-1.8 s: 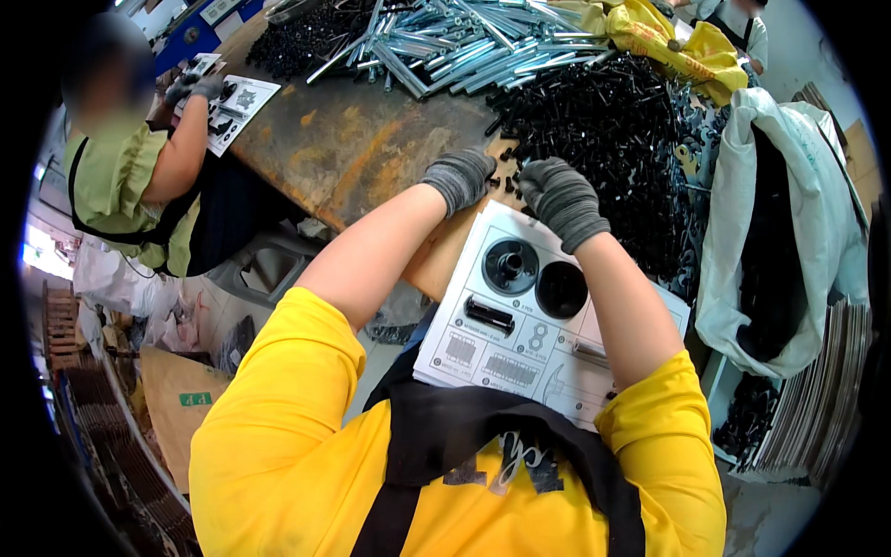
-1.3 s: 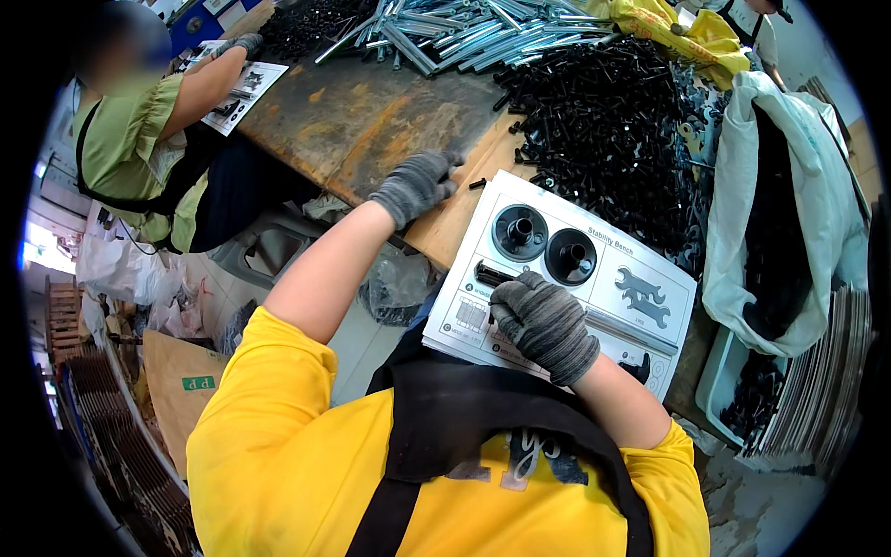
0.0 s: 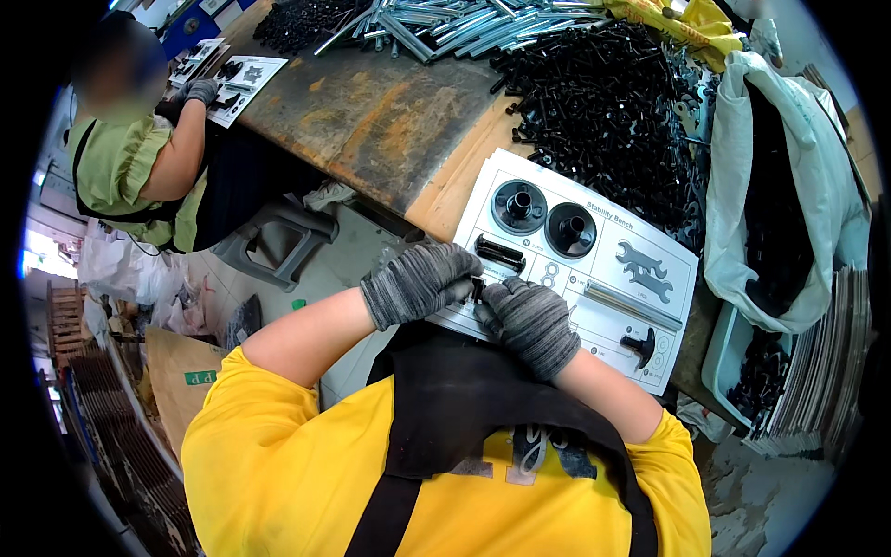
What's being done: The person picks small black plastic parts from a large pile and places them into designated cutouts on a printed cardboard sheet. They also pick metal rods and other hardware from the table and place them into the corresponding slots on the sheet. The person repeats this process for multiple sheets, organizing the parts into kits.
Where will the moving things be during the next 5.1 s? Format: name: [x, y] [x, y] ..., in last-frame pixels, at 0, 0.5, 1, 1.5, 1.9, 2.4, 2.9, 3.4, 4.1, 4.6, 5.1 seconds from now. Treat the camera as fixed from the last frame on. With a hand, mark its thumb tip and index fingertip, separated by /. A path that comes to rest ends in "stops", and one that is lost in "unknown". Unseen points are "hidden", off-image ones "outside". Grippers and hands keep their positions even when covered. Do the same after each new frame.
printed cardboard sheet with hardware kit: [568, 274] [568, 274] [578, 280] [560, 272] [493, 229] [406, 171] [400, 168] [373, 155] [353, 127] stops
bunch of short black bolts: [476, 290] [475, 294] [457, 288] [459, 276] [381, 220] [298, 161] [299, 155] [282, 137] [269, 122] stops
left hand: [464, 293]/[475, 273] [472, 309]/[480, 279] [430, 313]/[427, 264] [424, 300]/[425, 263] [337, 218]/[358, 211] [282, 176]/[301, 161] [280, 164]/[295, 153] [265, 146]/[277, 142] [396, 72]/[396, 54] [542, 118]/[530, 94] [581, 170]/[583, 158]
right hand: [483, 312]/[494, 300] [497, 323]/[493, 295] [684, 344]/[689, 326] [674, 345]/[674, 315] [612, 324]/[611, 299] [512, 259]/[506, 209] [518, 231]/[508, 182] [596, 240]/[592, 195] [606, 271]/[606, 260] [611, 288]/[614, 271] [595, 244]/[629, 197]

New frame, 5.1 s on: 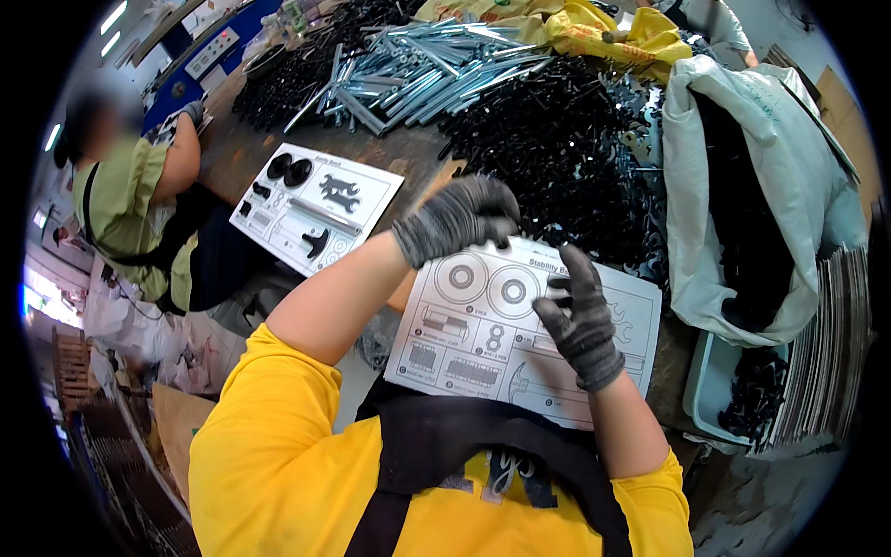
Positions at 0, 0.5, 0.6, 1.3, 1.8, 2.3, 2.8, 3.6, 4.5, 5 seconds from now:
bunch of long black bolts: [510, 231] [478, 267] [472, 273] [437, 311] [442, 310] [456, 302] [465, 319] stops
bunch of short black bolts: hidden hidden hidden hidden hidden hidden hidden [459, 195] [436, 202] hidden
left hand: [513, 232]/[515, 219] [373, 240]/[391, 241] [387, 261]/[394, 261] [419, 318]/[434, 301] [432, 321]/[418, 315] [442, 305]/[445, 294] [448, 321]/[455, 303] [452, 210]/[448, 189] [433, 210]/[433, 199] [426, 352]/[445, 343]
right hand: [537, 301]/[566, 249] [481, 343]/[480, 330] [476, 348]/[477, 334] [495, 346]/[496, 331] [498, 359]/[498, 335] [483, 335]/[492, 323] [486, 341]/[488, 322] [475, 216]/[480, 205] [480, 210]/[471, 196] [481, 200]/[475, 191]

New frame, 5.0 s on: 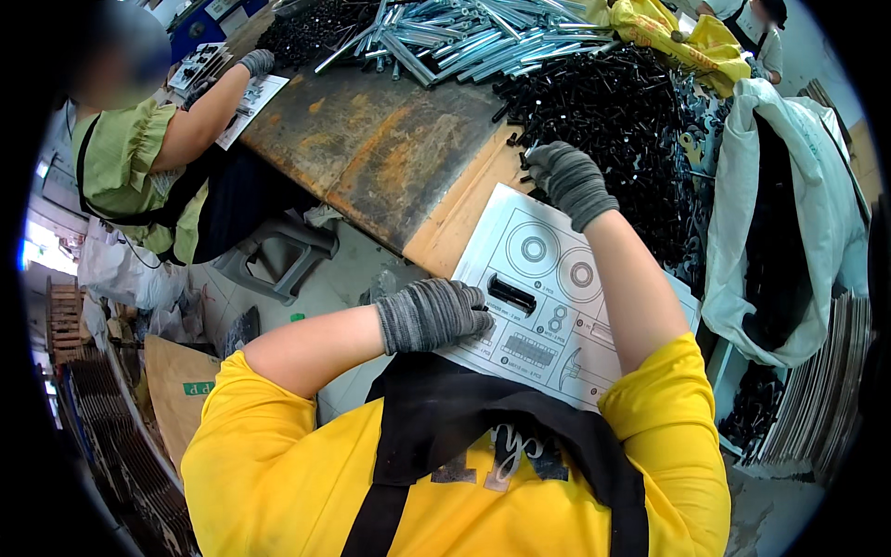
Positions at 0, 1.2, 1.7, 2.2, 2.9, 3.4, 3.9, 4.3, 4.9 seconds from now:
silver metal rod: hidden hidden hidden hidden hidden hidden [424, 90] [448, 103] [614, 255]
silver metal rod: hidden hidden hidden hidden [411, 58] [397, 50] [420, 76] [431, 77] [430, 94]
left hand: [462, 325]/[483, 318] [470, 320]/[485, 312] [474, 346]/[478, 325] [480, 344]/[488, 322] [435, 106]/[431, 83] [425, 85]/[396, 53] [424, 107]/[414, 93] [423, 117]/[422, 101] [585, 260]/[597, 244]
right hand: [537, 172]/[531, 161] [500, 345]/[510, 331] [499, 342]/[506, 334] [504, 354]/[503, 339] [581, 350]/[574, 337] [580, 346]/[577, 333] [573, 343]/[569, 330] [747, 302]/[759, 289] [758, 273]/[759, 266]

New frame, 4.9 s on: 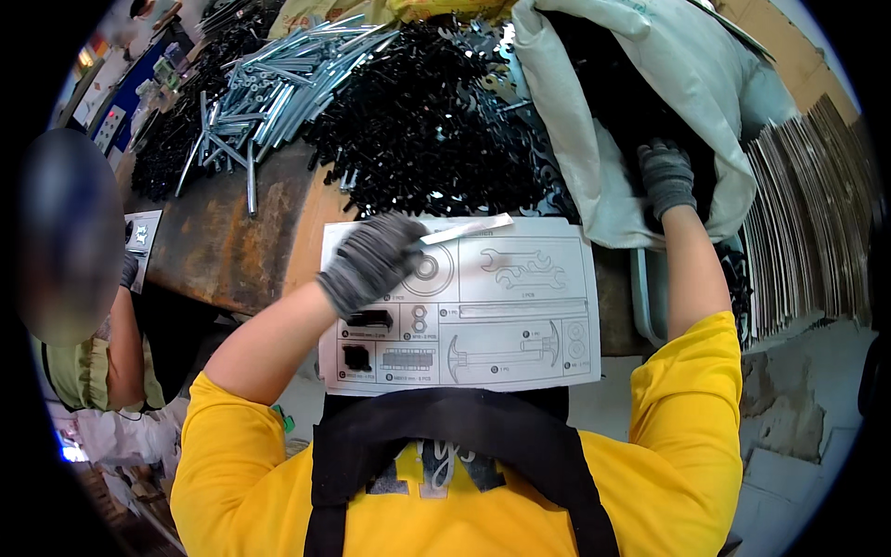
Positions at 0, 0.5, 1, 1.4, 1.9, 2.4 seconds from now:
silver metal rod: [464, 230] [526, 305] [518, 308] stops
round black plastic disc: hidden hidden hidden [429, 251] [370, 265] [369, 268]
round black plastic disc: hidden hidden hidden [483, 250] [428, 273] [427, 271]
left hand: [418, 253]/[422, 233] [468, 318]/[472, 302] [440, 298]/[454, 269] [442, 264]/[440, 222] [370, 273]/[377, 247] [366, 253]/[360, 221]
right hand: [644, 161]/[644, 153] [649, 172]/[650, 169] [639, 160]/[644, 151] [494, 233]/[470, 233] [433, 267]/[436, 244] [506, 188]/[506, 171]

